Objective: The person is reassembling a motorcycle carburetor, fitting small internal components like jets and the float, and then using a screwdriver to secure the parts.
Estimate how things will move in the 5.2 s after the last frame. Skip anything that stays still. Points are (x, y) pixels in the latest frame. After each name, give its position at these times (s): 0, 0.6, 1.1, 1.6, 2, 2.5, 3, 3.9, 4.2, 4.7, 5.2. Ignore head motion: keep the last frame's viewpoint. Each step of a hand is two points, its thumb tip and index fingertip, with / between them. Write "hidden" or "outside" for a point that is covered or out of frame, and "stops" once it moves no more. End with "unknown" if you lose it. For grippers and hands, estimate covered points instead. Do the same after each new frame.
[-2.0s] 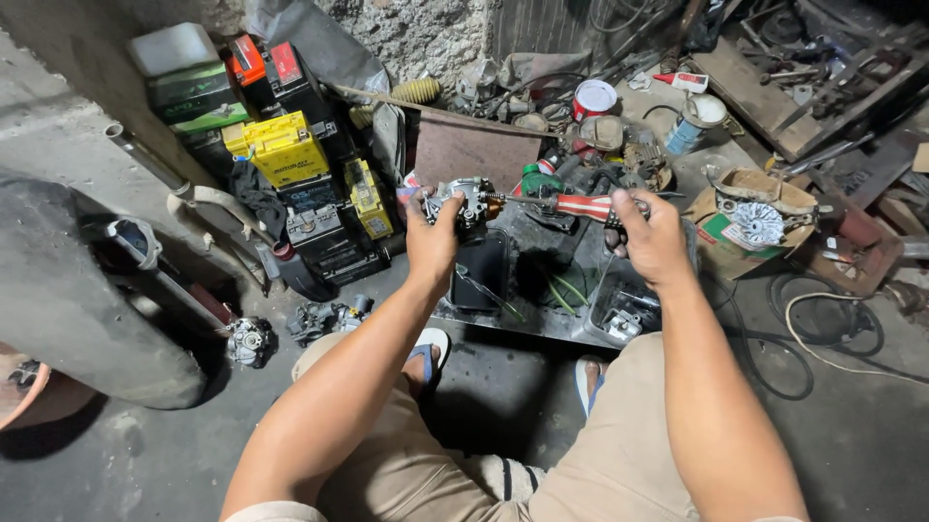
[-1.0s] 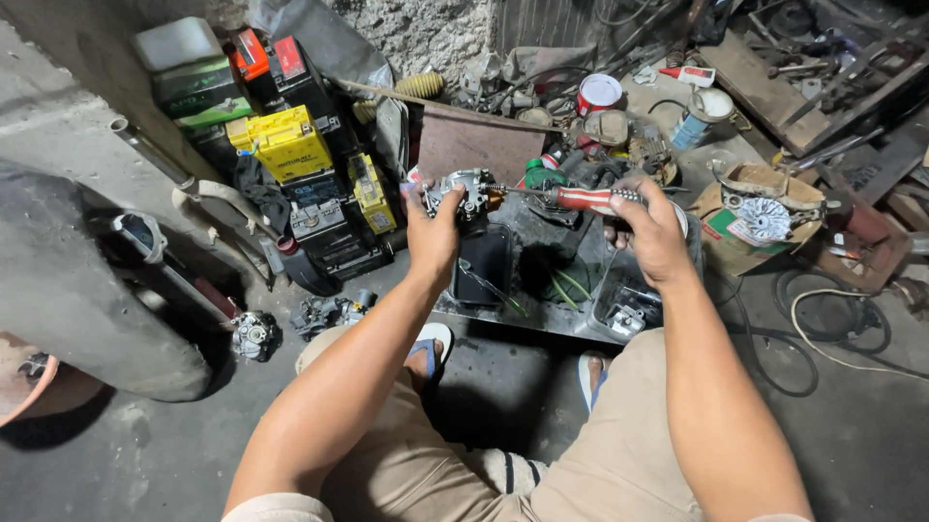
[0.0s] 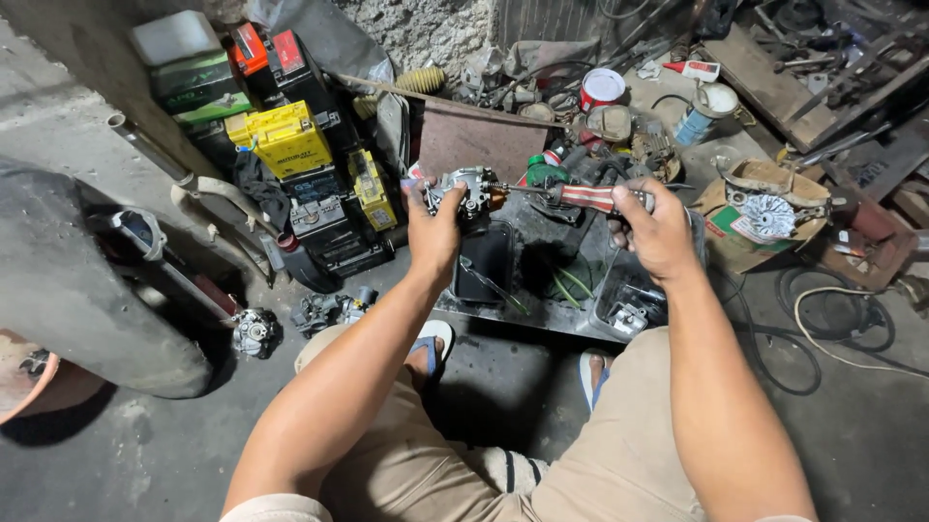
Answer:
silver carburetor with brass fitting: (469, 193) (471, 193) (469, 190) (469, 184) (470, 190) (470, 189) (468, 189) (461, 187) (451, 185) (460, 191) (461, 192)
screwdriver with red stars-and-stripes handle: (579, 194) (583, 198) (579, 197) (587, 190) hidden hidden hidden hidden (541, 276) stops
thin screwdriver with dark green handle: (498, 290) (498, 290) (498, 290) (498, 290) (498, 290) (498, 290) (498, 290) (498, 281) (517, 226) (539, 207) (537, 205)
left hand: (465, 184)/(435, 178) (467, 185)/(438, 179) (460, 181)/(435, 179) (457, 179)/(433, 184) (460, 182)/(436, 188) (460, 180)/(437, 188) (459, 181)/(434, 188) (459, 176)/(426, 185) (440, 176)/(408, 187) (455, 178)/(414, 180) (457, 178)/(415, 179)
right hand: (617, 190)/(617, 193) (619, 188)/(616, 203) (614, 187)/(610, 207) (608, 182)/(627, 191) (544, 255)/(565, 241) (540, 282)/(555, 261) (540, 283)/(557, 261) (515, 297)/(518, 290) (531, 236)/(542, 242) (553, 207)/(573, 221) (551, 208)/(570, 221)

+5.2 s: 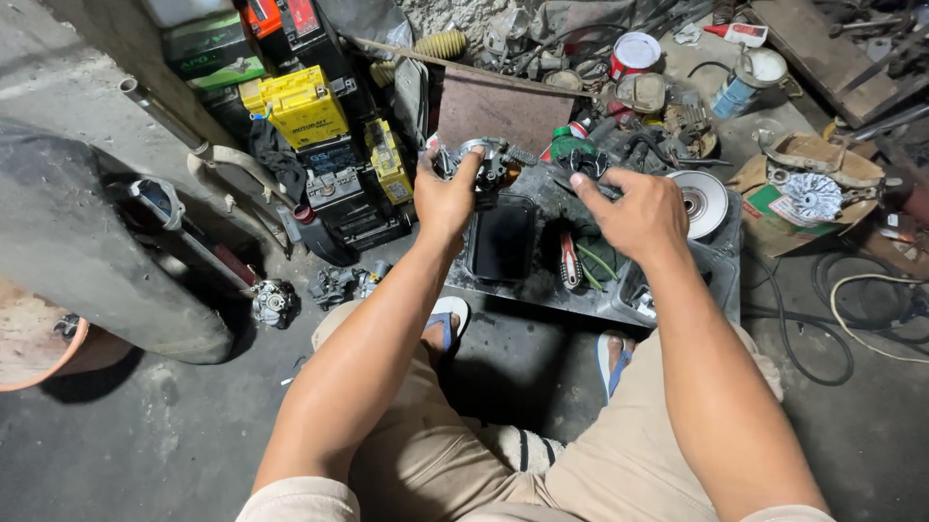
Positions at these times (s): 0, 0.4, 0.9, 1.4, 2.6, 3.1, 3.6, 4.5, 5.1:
left hand: (482, 150)/(435, 150) (480, 151)/(435, 151) (480, 149)/(435, 150) (477, 146)/(436, 148) (467, 157)/(450, 118) (472, 159)/(457, 118) (480, 142)/(445, 152) (492, 151)/(450, 171) (491, 151)/(448, 166)
right hand: (582, 184)/(602, 198) (582, 184)/(603, 199) (583, 186)/(605, 202) (581, 189)/(606, 202) (603, 175)/(626, 216) (605, 175)/(626, 216) (591, 173)/(615, 187) (582, 194)/(612, 196) (589, 184)/(615, 196)

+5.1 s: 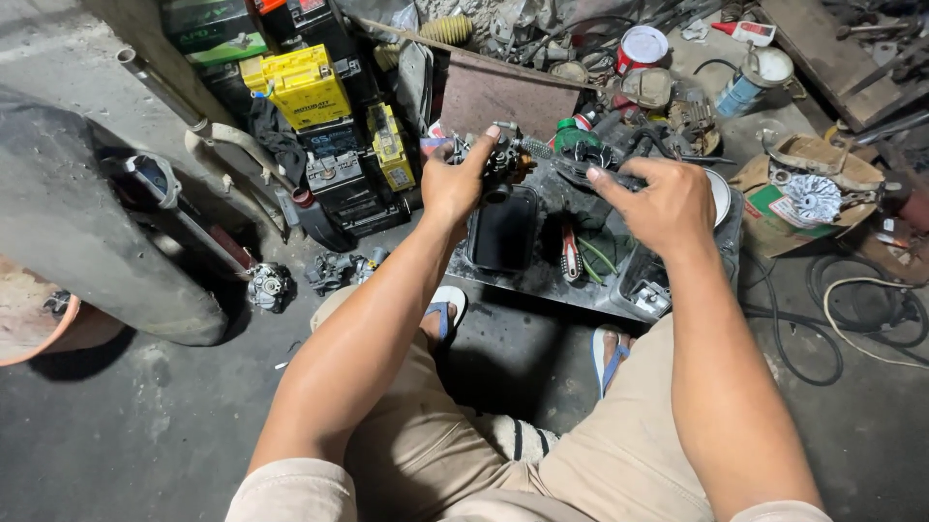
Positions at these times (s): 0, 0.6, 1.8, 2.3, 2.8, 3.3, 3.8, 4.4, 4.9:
left hand: (500, 135)/(454, 151) (501, 138)/(457, 147) (500, 138)/(459, 145) (499, 134)/(458, 141) (499, 137)/(475, 122) (499, 136)/(475, 122) (494, 138)/(466, 125) stops
right hand: (597, 173)/(623, 186) (604, 170)/(624, 186) (602, 171)/(629, 186) (606, 176)/(625, 201) (613, 172)/(635, 212) (619, 169)/(627, 206) (617, 166)/(628, 203) (617, 169)/(629, 200) (612, 170)/(632, 208)

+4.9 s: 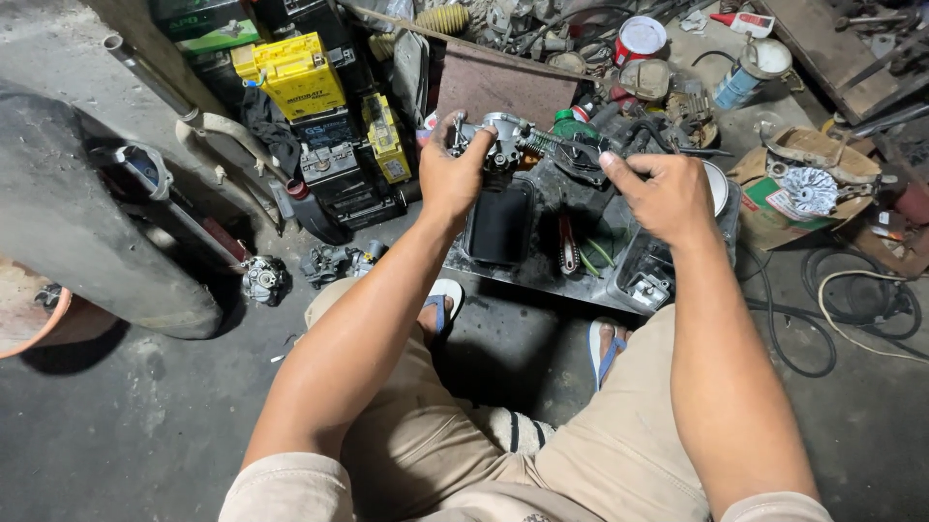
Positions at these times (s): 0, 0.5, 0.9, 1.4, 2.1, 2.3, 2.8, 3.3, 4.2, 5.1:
screwdriver with red stars-and-stripes handle: (568, 242) (568, 242) (568, 242) hidden hidden hidden (620, 155) (604, 154) (610, 151) (615, 159)
thin screwdriver with dark green handle: (591, 151) (602, 147) (555, 201) (518, 243) (526, 250) stops
left hand: (491, 131)/(461, 114) (490, 131)/(459, 115) (487, 124)/(455, 104) (482, 117)/(455, 114) (474, 119)/(447, 130) (468, 116)/(446, 129) (473, 109)/(443, 127) (473, 113)/(448, 131) (472, 118)/(442, 132) (497, 124)/(450, 127)
right hand: (609, 161)/(629, 199) (613, 149)/(622, 186) (563, 218)/(572, 217) (543, 236)/(552, 232) (555, 246)/(572, 240) (560, 213)/(590, 206) (630, 167)/(640, 150) (614, 164)/(624, 149) (612, 171)/(632, 141) (649, 149)/(652, 145)

